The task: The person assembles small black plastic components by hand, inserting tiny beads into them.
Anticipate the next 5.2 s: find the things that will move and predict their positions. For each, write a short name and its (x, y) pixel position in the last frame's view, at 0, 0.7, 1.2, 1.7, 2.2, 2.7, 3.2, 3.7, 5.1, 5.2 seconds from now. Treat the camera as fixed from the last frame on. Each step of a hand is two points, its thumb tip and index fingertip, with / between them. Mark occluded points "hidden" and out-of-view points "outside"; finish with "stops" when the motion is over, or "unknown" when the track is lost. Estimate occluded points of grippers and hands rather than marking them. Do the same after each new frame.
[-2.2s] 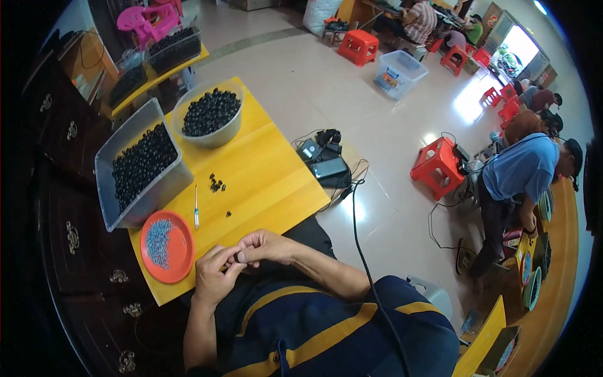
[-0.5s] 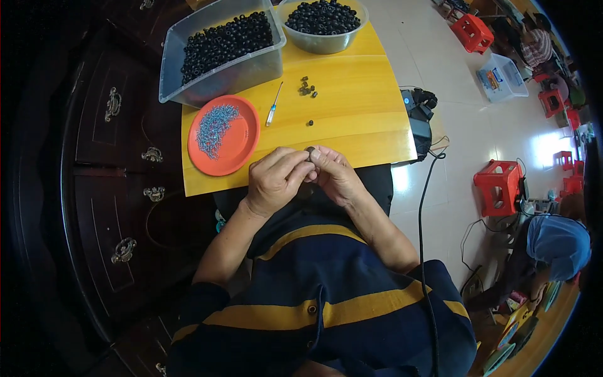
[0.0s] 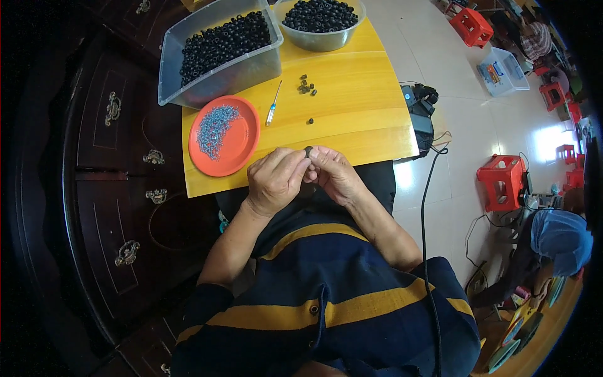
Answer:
black plastic shell: (308, 151) (307, 167) (306, 165) (305, 165) (306, 162) (302, 165) (297, 170) (298, 173) hidden hidden
left hand: (304, 159)/(303, 153) (310, 179)/(309, 157) (307, 176)/(310, 156) (310, 173)/(312, 153) (311, 169)/(312, 152) (309, 174)/(308, 156) (306, 178)/(302, 159) (303, 181)/(303, 162) (235, 114)/(232, 123) (231, 112)/(228, 119)
right hand: (316, 150)/(311, 160) (309, 163)/(300, 175) (316, 155)/(308, 171) (312, 157)/(300, 168) (315, 160)/(304, 165) (309, 160)/(301, 168) (305, 163)/(298, 172) (304, 167)/(298, 173) (332, 16)/(333, 9) (334, 15)/(335, 9)

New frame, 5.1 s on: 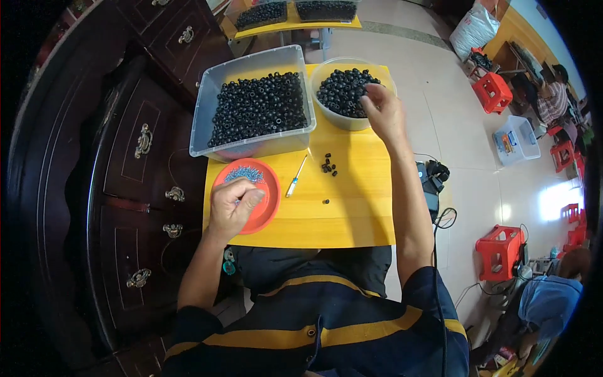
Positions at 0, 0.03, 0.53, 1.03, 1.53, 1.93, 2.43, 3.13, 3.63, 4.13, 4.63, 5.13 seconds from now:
handful of black plastic shells: hidden hidden hidden hidden hidden hidden hidden (274, 84) (316, 122) (365, 171) (374, 174) (361, 159)
left hand: (262, 191)/(258, 197) (258, 188)/(255, 193) (247, 112)/(243, 94) (286, 99)/(275, 74) (290, 99)/(290, 74) (286, 101)/(289, 90) (290, 93)/(287, 88) (280, 84)/(276, 83) (344, 92)/(343, 100) (376, 168)/(372, 170) (377, 175)/(374, 173) (365, 163)/(366, 154)
right hand: (365, 98)/(367, 89) (367, 96)/(369, 88) (333, 105)/(335, 94) (358, 154)/(359, 146) (349, 158)/(352, 149) (344, 156)/(347, 147) (344, 156)/(348, 147) (347, 153)/(349, 147) (378, 148)/(367, 143) (396, 172)/(384, 160) (387, 169)/(376, 160) (377, 159)/(368, 148)

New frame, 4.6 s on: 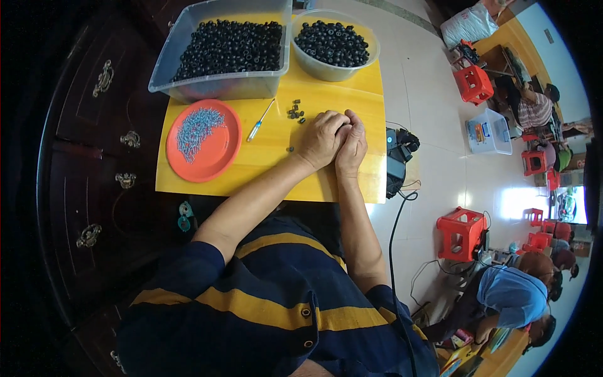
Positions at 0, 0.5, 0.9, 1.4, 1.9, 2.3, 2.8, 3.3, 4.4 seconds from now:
handful of black plastic shells: (345, 126) (332, 110) (335, 111) (324, 128) stops
black plastic shell: hidden hidden hidden (316, 165) (316, 165) (316, 165) (320, 163) (336, 156) (307, 173)
left hand: (348, 127)/(345, 125) (337, 113)/(338, 104) (332, 116)/(333, 105) (283, 98)/(291, 91) (205, 154)/(205, 146) (206, 153)/(204, 146) (227, 147)/(227, 138) (222, 137)/(221, 135) (281, 167)/(279, 163)
right hand: (359, 122)/(348, 113) (350, 111)/(341, 101) (357, 112)/(349, 97) (347, 139)/(358, 125) (323, 161)/(328, 152) (323, 162)/(331, 155) (324, 164)/(328, 158) (332, 159)/(337, 151) (319, 164)/(304, 160)

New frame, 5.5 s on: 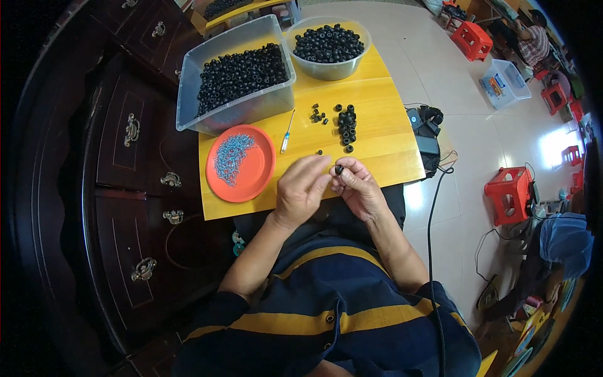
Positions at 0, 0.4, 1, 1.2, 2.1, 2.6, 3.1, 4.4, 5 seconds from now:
black plastic shell: (338, 170) (349, 160) (343, 162) (341, 160) (338, 164) (338, 163) (337, 176) (322, 173) hidden
small black plastic plug: (319, 152) (319, 152) (321, 154) (321, 154) (331, 163) (332, 163) hidden hidden hidden
left hand: (325, 174)/(325, 157) (319, 159)/(317, 141) (320, 159)/(321, 152) (321, 158)/(323, 148) (327, 166)/(326, 160) (329, 166)/(328, 161) (332, 186)/(336, 167) (320, 195)/(317, 171) (253, 179)/(251, 172)
right hand: (345, 172)/(340, 162) (355, 161)/(348, 152) (349, 162)/(342, 155) (347, 160)/(339, 152) (341, 164)/(337, 158) (342, 162)/(337, 157) (341, 170)/(337, 158) (328, 166)/(323, 163) (351, 83)/(351, 75)

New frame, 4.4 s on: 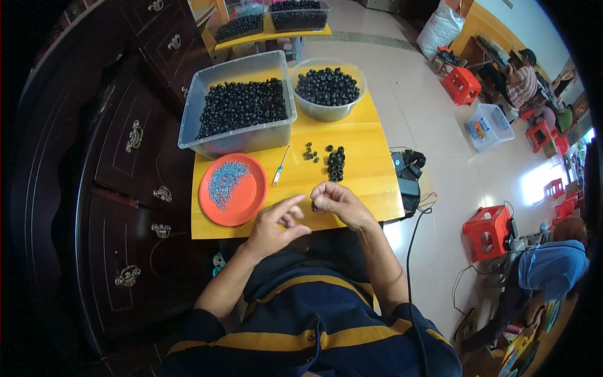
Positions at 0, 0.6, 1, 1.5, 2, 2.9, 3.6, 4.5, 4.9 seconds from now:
black plastic shell: (335, 185) (335, 185) (337, 186) (338, 187) (340, 188) (321, 207) (317, 208) (329, 199) (332, 195)
small black plastic plug: hidden hidden (316, 158) (316, 158) (316, 158) (316, 158) (316, 158) (316, 158) (319, 173)
left hand: (306, 227)/(306, 204) (244, 206)/(243, 199) (248, 182)/(247, 172) (251, 175)/(248, 173) (269, 185)/(269, 181) (314, 209)/(315, 195) (313, 211)/(316, 195) (314, 169)/(313, 158) (319, 165)/(315, 164)
right hand: (317, 200)/(312, 197) (345, 125)/(346, 118) (334, 187)/(334, 180) (338, 185)/(340, 178) (340, 192)/(341, 183) (324, 211)/(321, 200) (319, 212)/(317, 203) (336, 201)/(328, 193) (339, 196)/(330, 189)

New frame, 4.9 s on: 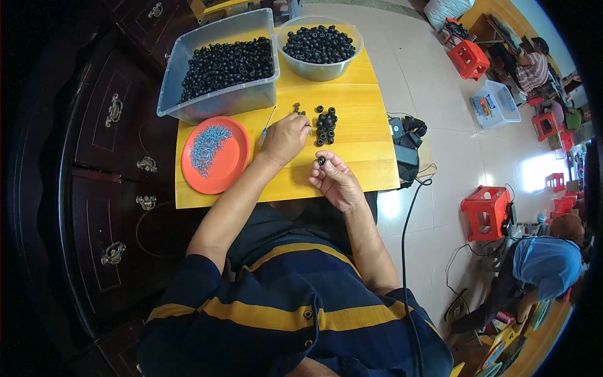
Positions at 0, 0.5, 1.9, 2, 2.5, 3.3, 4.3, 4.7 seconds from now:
black plastic shell: (321, 160) (317, 163) (310, 177) (310, 179) (305, 183) (299, 183) (297, 177) (298, 175)
small black plastic plug: (306, 136) (309, 162) hidden hidden hidden hidden (289, 179) (291, 176)
left hand: (308, 128)/(304, 126) (302, 163)/(305, 157) (304, 183)/(306, 173) (304, 184)/(305, 174) (303, 191)/(308, 177) (303, 195)/(307, 176) (301, 186)/(302, 171) (300, 181)/(301, 169)
right hand: (328, 162)/(319, 154) (325, 164)/(316, 155) (317, 175)/(312, 170) (316, 177)/(312, 171) (309, 184)/(309, 177) (305, 180)/(306, 172) (307, 173)/(301, 177) (307, 171)/(302, 173)

